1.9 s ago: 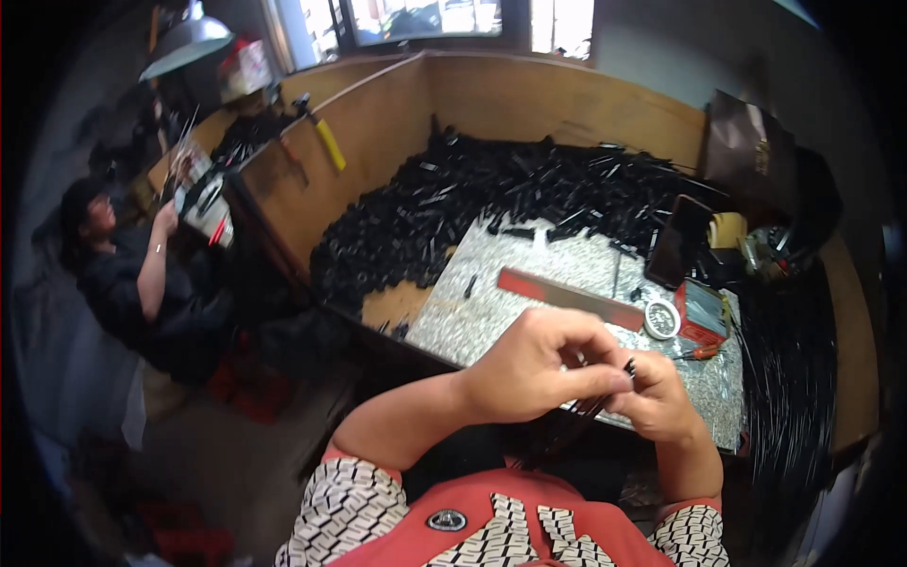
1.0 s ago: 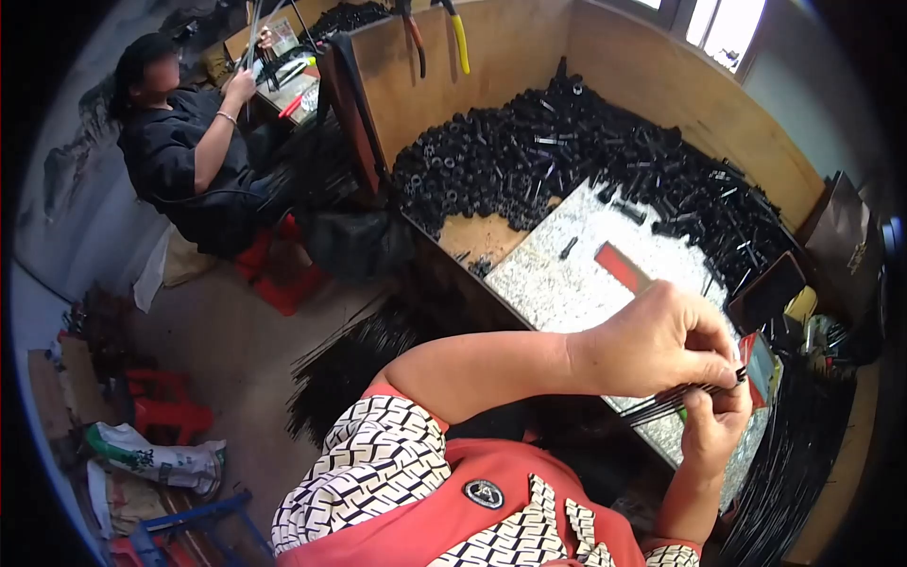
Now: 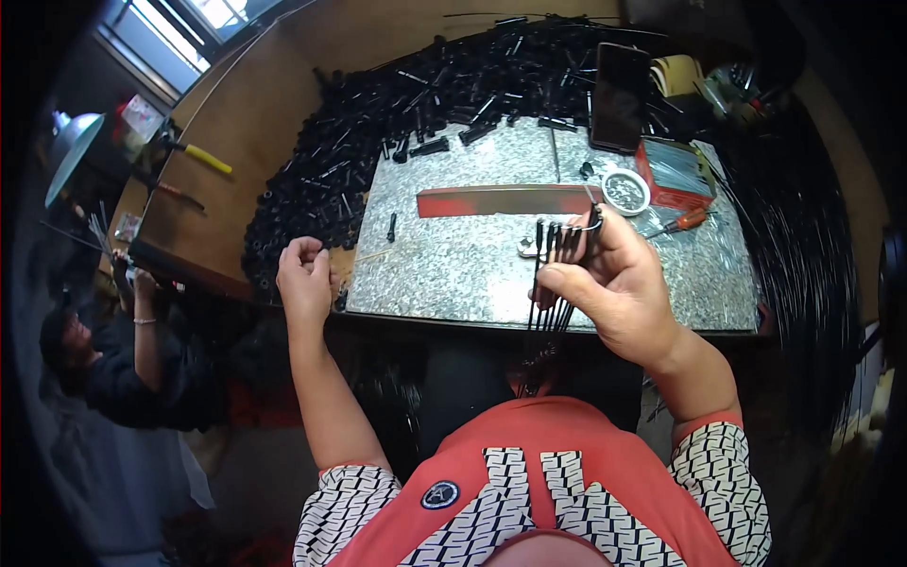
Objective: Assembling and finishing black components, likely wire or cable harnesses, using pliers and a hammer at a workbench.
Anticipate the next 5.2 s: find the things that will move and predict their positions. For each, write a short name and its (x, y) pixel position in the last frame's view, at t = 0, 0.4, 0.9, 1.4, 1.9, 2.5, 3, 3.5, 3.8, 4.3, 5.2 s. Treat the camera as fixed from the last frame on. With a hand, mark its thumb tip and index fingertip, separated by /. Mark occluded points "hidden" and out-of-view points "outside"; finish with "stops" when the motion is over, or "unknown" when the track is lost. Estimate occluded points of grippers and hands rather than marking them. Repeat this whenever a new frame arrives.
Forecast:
bundle of black umbrella ribs: (548, 309) (532, 311) (505, 298) (499, 304) (491, 309) (482, 330) (482, 328) (503, 350) (509, 284) (476, 315) (464, 308)
round black plastic cap: hidden (455, 191) (444, 188) (447, 204) (447, 207) (475, 237) (448, 236) (463, 269) (449, 210) (435, 272) (438, 285)
left hand: (324, 250)/(317, 247) (440, 198)/(456, 167) (438, 205)/(439, 165) (440, 221)/(447, 183) (442, 224)/(449, 187) (458, 243)/(473, 211) (429, 263)/(452, 219) (458, 270)/(483, 190) (470, 238)/(461, 191) (481, 290)/(468, 255) (466, 272)/(450, 246)
right hand: (544, 273)/(562, 246) (512, 263)/(531, 247) (479, 248)/(500, 238) (475, 250)/(494, 239) (471, 253)/(480, 245) (489, 266)/(474, 238) (466, 277)/(461, 283) (478, 315)/(479, 317) (463, 274)/(486, 250) (469, 302)/(482, 256) (600, 287)/(615, 257)

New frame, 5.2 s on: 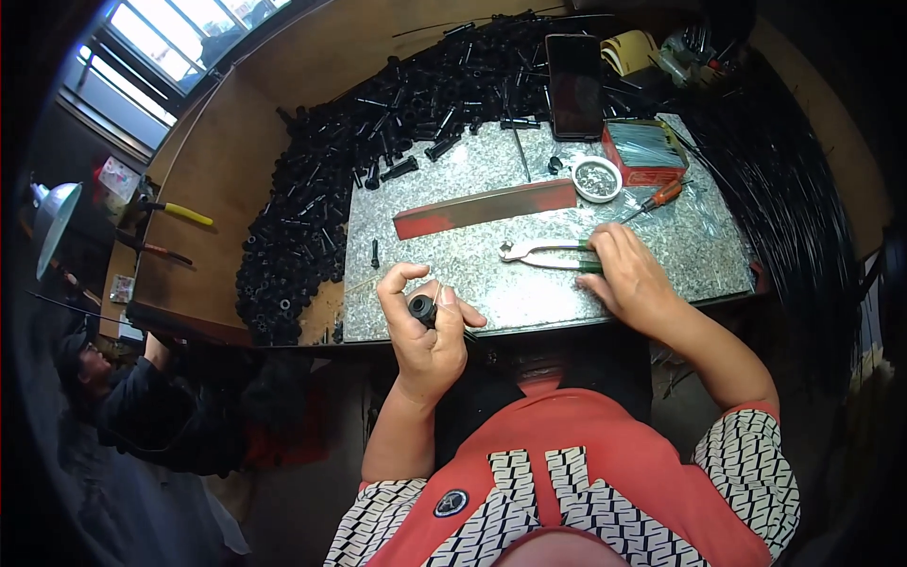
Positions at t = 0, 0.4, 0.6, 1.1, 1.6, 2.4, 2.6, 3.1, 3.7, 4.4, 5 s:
bundle of black umbrella ribs: (451, 326) (471, 326) (454, 329) (455, 333) (474, 335) (485, 352) (476, 344) (477, 349) (491, 352) (481, 344) (475, 364)
round black plastic cap: (421, 308) (468, 305) (451, 310) (451, 322) (468, 323) (476, 345) (465, 339) (467, 339) (483, 342) (476, 334) (470, 352)
green-handled pincers: (564, 255) (574, 256) (553, 255) (556, 269) (552, 287) (571, 369) (557, 336) (551, 344) (555, 347) (556, 322) (559, 171)
left hand: (447, 290)/(426, 269) (495, 297)/(458, 245) (482, 302)/(441, 252) (502, 321)/(445, 276) (524, 325)/(469, 282) (527, 389)/(506, 331) (515, 369)/(494, 321) (514, 393)/(502, 328) (536, 389)/(510, 324) (542, 366)/(491, 305) (542, 384)/(470, 308)
right hand: (585, 279)/(595, 248) (604, 275)/(612, 258) (599, 265)/(608, 256) (604, 277)/(615, 261) (594, 269)/(592, 247) (611, 426)/(593, 388) (597, 352)/(599, 317) (603, 365)/(604, 335) (624, 358)/(586, 315) (600, 319)/(598, 303) (604, 174)/(601, 173)

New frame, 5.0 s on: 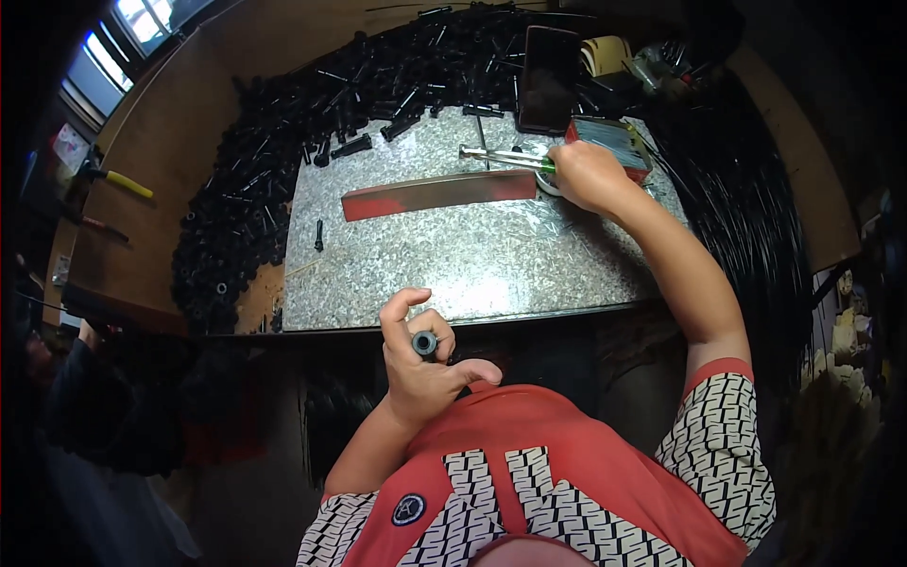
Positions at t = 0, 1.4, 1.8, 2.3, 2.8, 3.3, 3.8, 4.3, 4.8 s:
bundle of black umbrella ribs: (429, 356) (443, 336) (443, 341) (445, 337) (446, 341) (421, 343) (364, 333) (399, 335) (395, 331)
round black plastic cap: (424, 343) (440, 323) (441, 328) (440, 324) (443, 328) (414, 332) (352, 322) (387, 324) (384, 319)
green-handled pincers: (522, 160) (561, 267) (568, 286) (545, 313) (518, 348) (466, 257) (483, 312) (495, 312) (493, 314)
left hand: (501, 378)/(425, 295) (518, 358)/(437, 273) (519, 363)/(438, 276) (516, 358)/(438, 270) (506, 352)/(435, 274) (488, 365)/(413, 272) (413, 354)/(359, 263) (468, 340)/(392, 268) (462, 327)/(385, 271)
right hand: (566, 168)/(562, 167) (475, 317)/(479, 297) (468, 332)/(472, 312) (465, 330)/(466, 306) (467, 340)/(459, 318) (434, 331)/(445, 297) (527, 330)/(475, 285) (538, 306)/(488, 281) (545, 320)/(486, 283)

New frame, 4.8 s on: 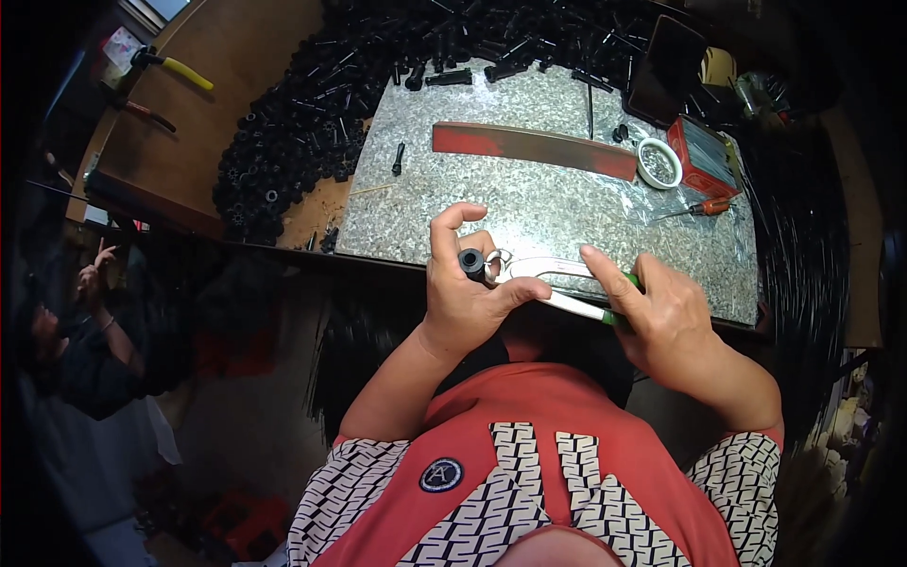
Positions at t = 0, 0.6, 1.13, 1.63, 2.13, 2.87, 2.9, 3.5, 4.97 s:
green-handled pincers: (570, 285) (577, 289) (565, 306) (625, 242) (662, 249) stops
left hand: (554, 291)/(483, 209) (544, 304)/(474, 197) (527, 277)/(488, 212) (88, 422)/(84, 321) (82, 288)/(107, 212) (356, 279)/(357, 268) (357, 281)/(359, 270) (390, 290)/(377, 278) (392, 299)/(379, 281)
right hand: (628, 306)/(590, 252) (635, 314)/(608, 255) (622, 337)/(586, 278) (630, 279)/(644, 227) (775, 297)/(804, 266) (799, 278)/(805, 280) (801, 274)/(809, 277) (809, 267)/(812, 271) unknown

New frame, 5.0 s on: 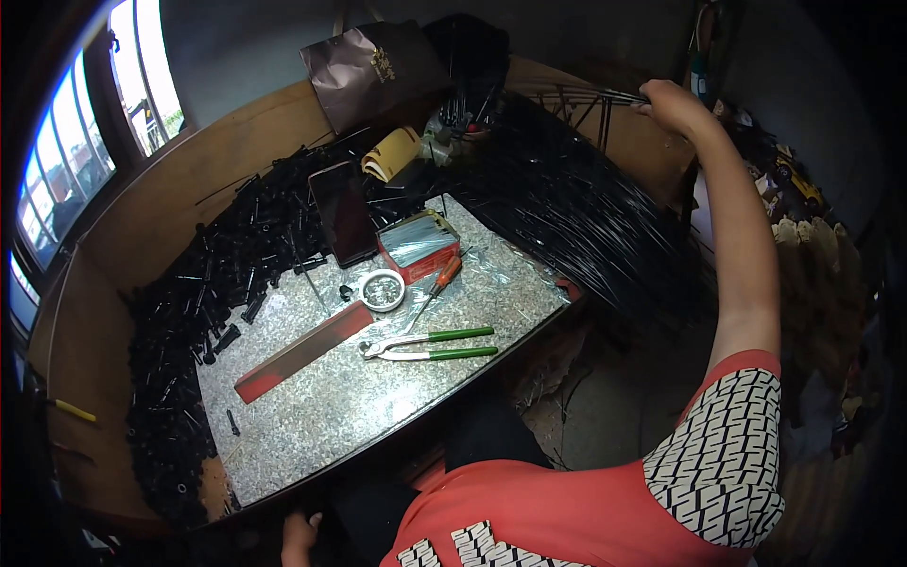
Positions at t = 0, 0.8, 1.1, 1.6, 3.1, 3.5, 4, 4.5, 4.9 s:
bundle of black umbrella ribs: (609, 98) (359, 206) (283, 281) (260, 324) (263, 332) (252, 341) (263, 343) (328, 416) (360, 409)
left hand: (321, 514)/(304, 507) (332, 307)/(234, 259) (345, 307)/(248, 254) (224, 301)/(204, 286) (277, 301)/(260, 282) (266, 309)/(260, 297) (267, 319)/(265, 293) (369, 474)/(345, 405) (393, 463)/(375, 402)
right hand: (635, 109)/(651, 108) (440, 178)/(443, 168) (322, 262)/(316, 247) (344, 321)/(332, 300) (418, 249)/(423, 242) (374, 389)/(359, 375) (404, 441)/(421, 448) (407, 458)/(407, 448) (440, 460)/(434, 447)

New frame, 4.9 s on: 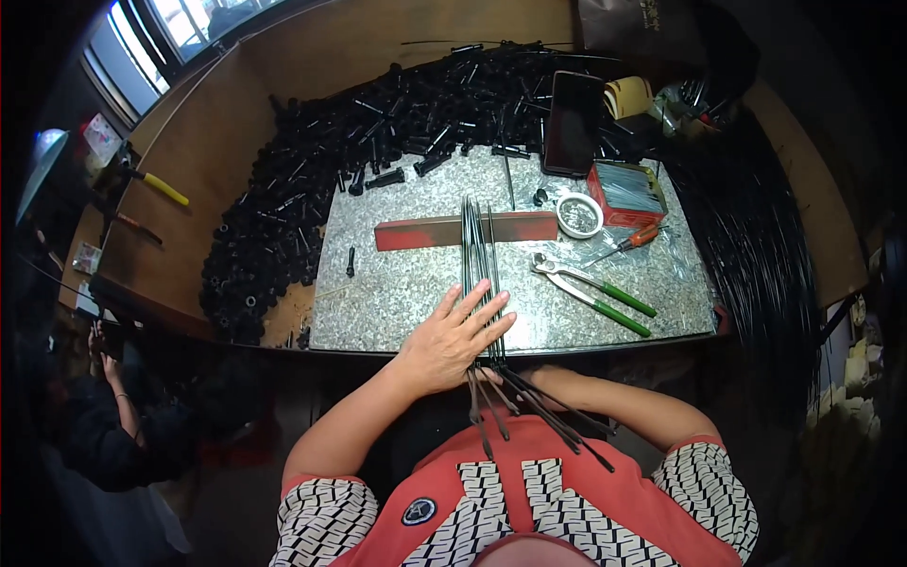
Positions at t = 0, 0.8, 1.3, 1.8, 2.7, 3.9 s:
bundle of black umbrella ribs: (483, 312) (483, 322) (482, 312) (487, 308) (472, 292) (476, 303)
left hand: (490, 381)/(513, 315) (493, 364)/(504, 307) (494, 355)/(506, 304) (491, 369)/(513, 306) (492, 373)/(493, 300) (496, 366)/(488, 295)
right hand: (520, 398)/(519, 382) (521, 341)/(506, 319) (461, 258)/(473, 201) (478, 237)/(494, 199) (621, 178)/(617, 165) (520, 210)/(501, 193)

